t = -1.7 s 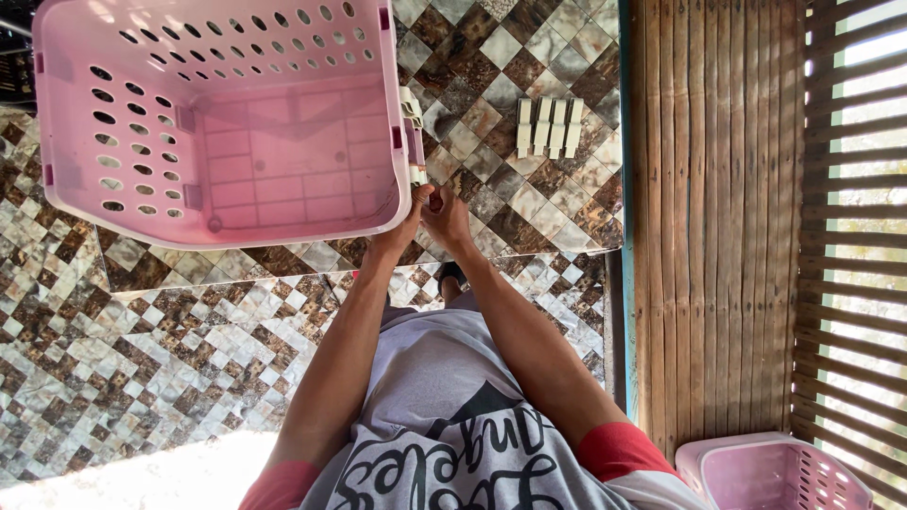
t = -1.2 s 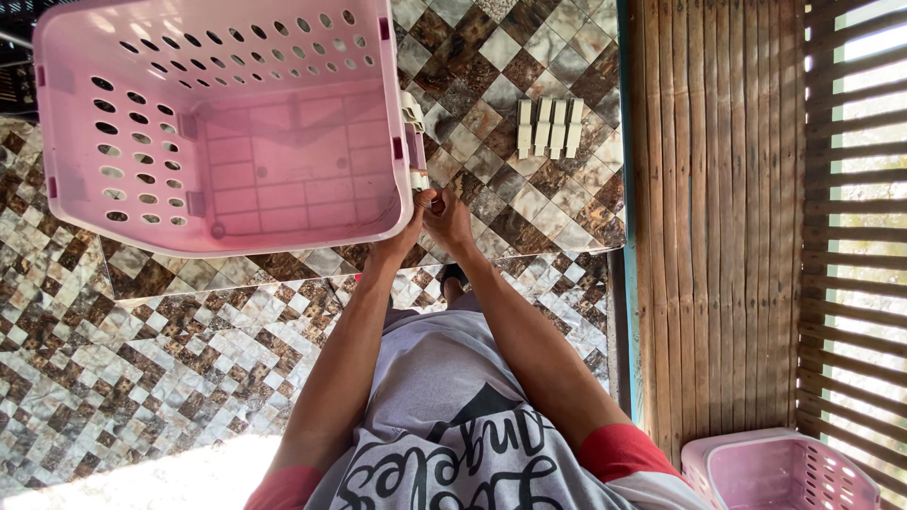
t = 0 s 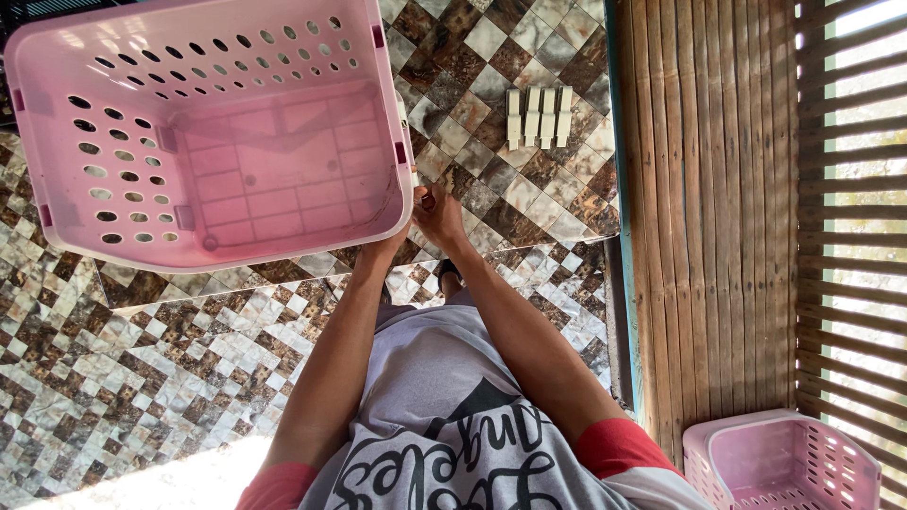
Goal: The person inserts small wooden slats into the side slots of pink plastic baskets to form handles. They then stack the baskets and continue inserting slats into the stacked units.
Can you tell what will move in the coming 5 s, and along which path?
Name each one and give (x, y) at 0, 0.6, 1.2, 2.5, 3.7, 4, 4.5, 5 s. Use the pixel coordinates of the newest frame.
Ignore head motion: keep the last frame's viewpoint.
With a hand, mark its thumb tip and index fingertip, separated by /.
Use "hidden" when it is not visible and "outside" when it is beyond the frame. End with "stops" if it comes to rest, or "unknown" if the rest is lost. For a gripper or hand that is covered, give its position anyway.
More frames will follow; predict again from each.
left hand: (421, 185)/(408, 168) (416, 182)/(403, 162) (412, 187)/(399, 164) (371, 255)/(370, 250) (252, 236)/(234, 213) (238, 238)/(224, 217) (235, 237)/(228, 213) (223, 175)/(220, 154)
right hand: (414, 203)/(425, 205) (414, 203)/(419, 198) (405, 124)/(400, 107) (408, 247)/(412, 247) (213, 232)/(240, 213) (236, 228)/(245, 213) (239, 231)/(253, 216) (244, 257)/(266, 246)

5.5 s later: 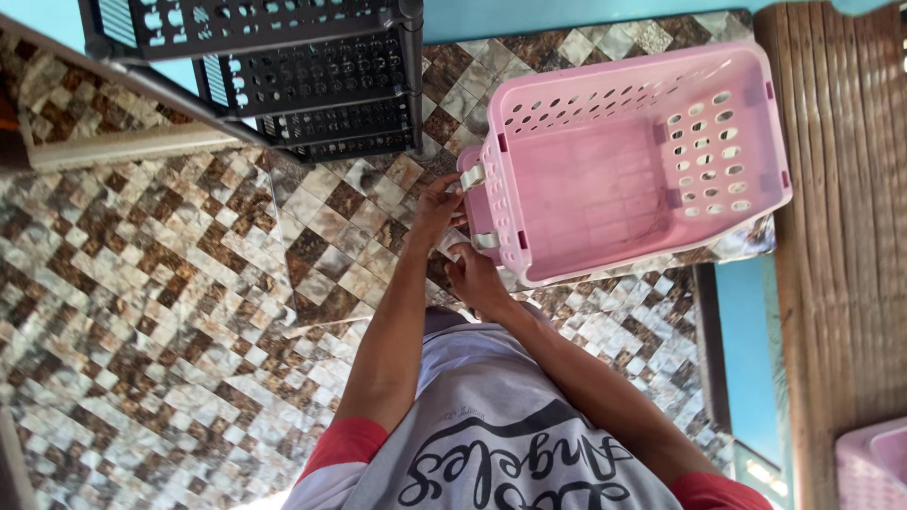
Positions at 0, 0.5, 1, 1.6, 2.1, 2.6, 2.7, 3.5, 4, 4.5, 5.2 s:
left hand: (461, 190)/(463, 177) (461, 196)/(460, 184) (461, 199)/(469, 174) (461, 196)/(467, 175) (463, 258)/(471, 229) (470, 254)/(479, 234) (469, 254)/(479, 234) (559, 318)/(553, 316) (643, 263)/(639, 253) (652, 222)/(640, 223) (461, 313)/(462, 304)
right hand: (450, 266)/(451, 254) (452, 214)/(472, 194) (466, 188)/(468, 189) (463, 188)/(459, 193) (484, 262)/(491, 264) (476, 249)/(476, 255) (475, 250)/(477, 254) (614, 274)/(613, 266) (655, 222)/(656, 197) (656, 214)/(654, 195) (774, 150)/(754, 124)

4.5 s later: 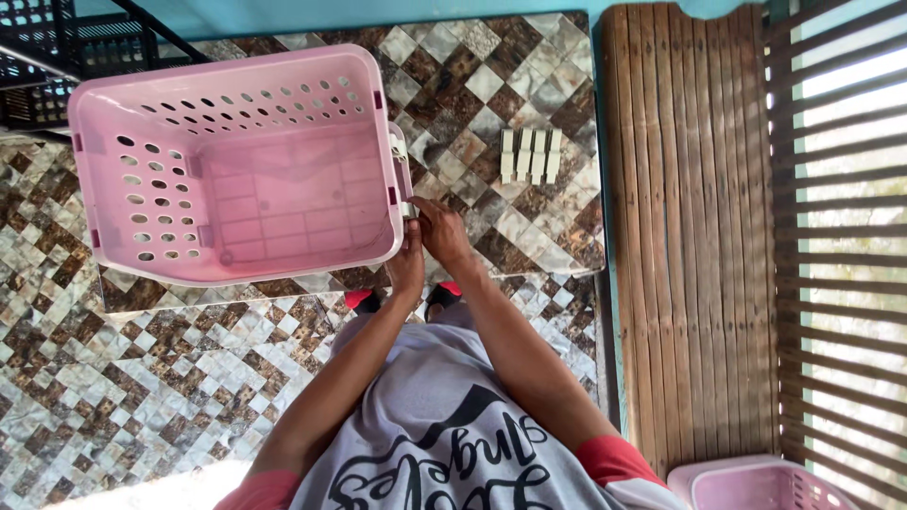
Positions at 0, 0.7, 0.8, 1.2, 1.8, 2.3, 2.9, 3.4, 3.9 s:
pink plastic basket: (758, 486) (758, 486) (758, 486) (758, 486) (758, 486) (758, 486) (758, 486) (758, 486) (712, 496)
left hand: (416, 226)/(416, 226) (145, 305)/(150, 296) (90, 266)/(104, 243) (96, 192)/(96, 172) (167, 231)/(163, 213) (421, 321)/(429, 317) (594, 434)/(591, 428) (636, 500)/(649, 498) (688, 495)/(690, 494)
right hand: (417, 218)/(410, 198) (395, 151)/(413, 125) (380, 140)/(396, 112) (396, 149)/(386, 108) (399, 180)/(411, 162) (435, 306)/(436, 295) (599, 430)/(601, 421) (660, 497)/(651, 484) outside

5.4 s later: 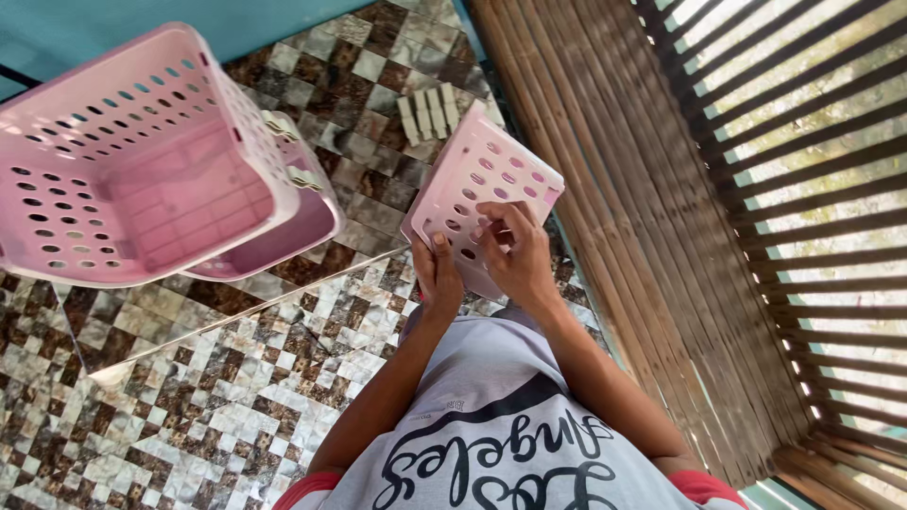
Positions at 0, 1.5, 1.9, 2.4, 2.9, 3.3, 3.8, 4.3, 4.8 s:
pink plastic basket: (482, 195) (410, 172) stops
cream connector slat: (451, 106) (451, 106) (451, 106) (450, 107) (450, 106) (476, 111) (495, 128) (493, 125) (482, 126)
left hand: (439, 236)/(436, 219) (502, 136)/(503, 120) (507, 143)/(502, 138) (488, 164)/(477, 158) (491, 163)/(482, 158) (514, 174)/(507, 163) (480, 159)/(485, 143) (437, 130)/(415, 98) (429, 119)/(381, 91)
right hand: (481, 229)/(481, 210) (485, 133)/(480, 133) (477, 127)/(480, 130) (452, 127)/(464, 125) (447, 119)/(462, 117) (479, 125)/(489, 129) (505, 143)/(502, 121) (499, 139)/(489, 118) (485, 138)/(475, 117)

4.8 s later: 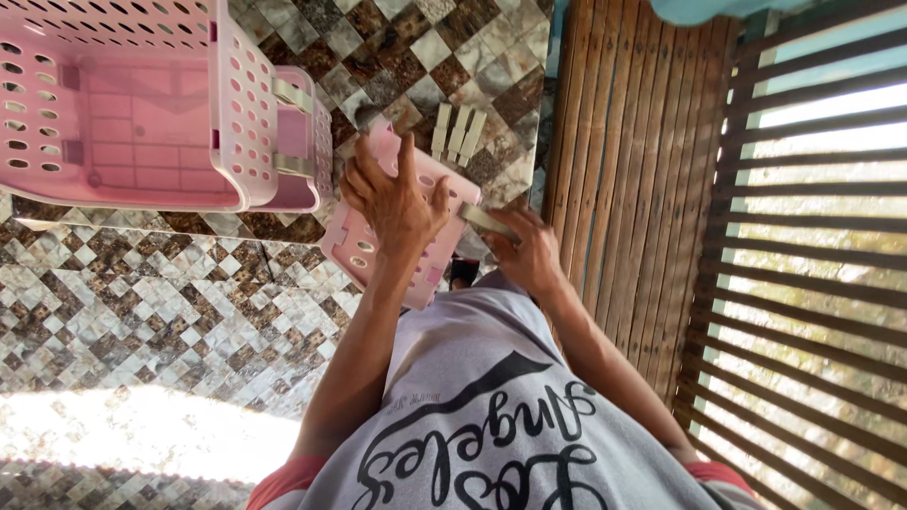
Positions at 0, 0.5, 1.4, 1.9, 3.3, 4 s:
cream connector slat: (472, 137) (472, 137) (472, 137) (472, 137) (478, 140) (528, 200)
left hand: (446, 178)/(407, 132) (447, 175)/(417, 139) (445, 171)/(411, 134) (495, 250)/(508, 252) (488, 213)/(475, 201) (520, 261)/(519, 257)
right hand: (487, 235)/(489, 209) (490, 228)/(488, 207) (481, 230)/(481, 205) (499, 233)/(496, 194) (478, 164)/(473, 137) (519, 212)/(540, 195)

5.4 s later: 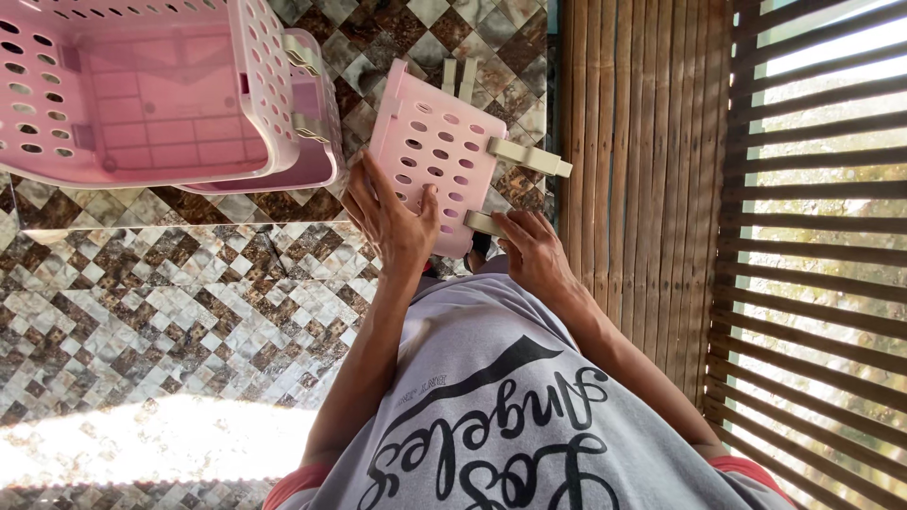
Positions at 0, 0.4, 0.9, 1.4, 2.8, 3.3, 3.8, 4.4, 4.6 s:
pink plastic basket: (437, 160) (435, 161) (433, 162) (430, 182) (416, 224) (403, 164) (400, 175) stops
cream connector slat: (530, 157) (530, 157) (530, 157) (525, 118) hidden hidden hidden hidden hidden
cream connector slat: (496, 227) (494, 224) (502, 222) (535, 173) hidden (474, 205) (481, 184) (488, 162) (490, 155)
left hand: (432, 188)/(359, 150) (432, 186)/(361, 145) (406, 259)/(394, 220) (482, 253)/(472, 245) (410, 181)/(409, 173) (431, 110)/(423, 76) (538, 149)/(546, 128) (510, 159)/(512, 153) (528, 158)/(526, 144)
right hand: (503, 239)/(494, 214) (501, 235)/(492, 210) (506, 234)/(501, 208) (546, 215)/(584, 177) (463, 143)/(463, 166) (472, 72)/(459, 122) (489, 101)/(487, 110) (460, 101)/(479, 99) (476, 96)/(490, 106)

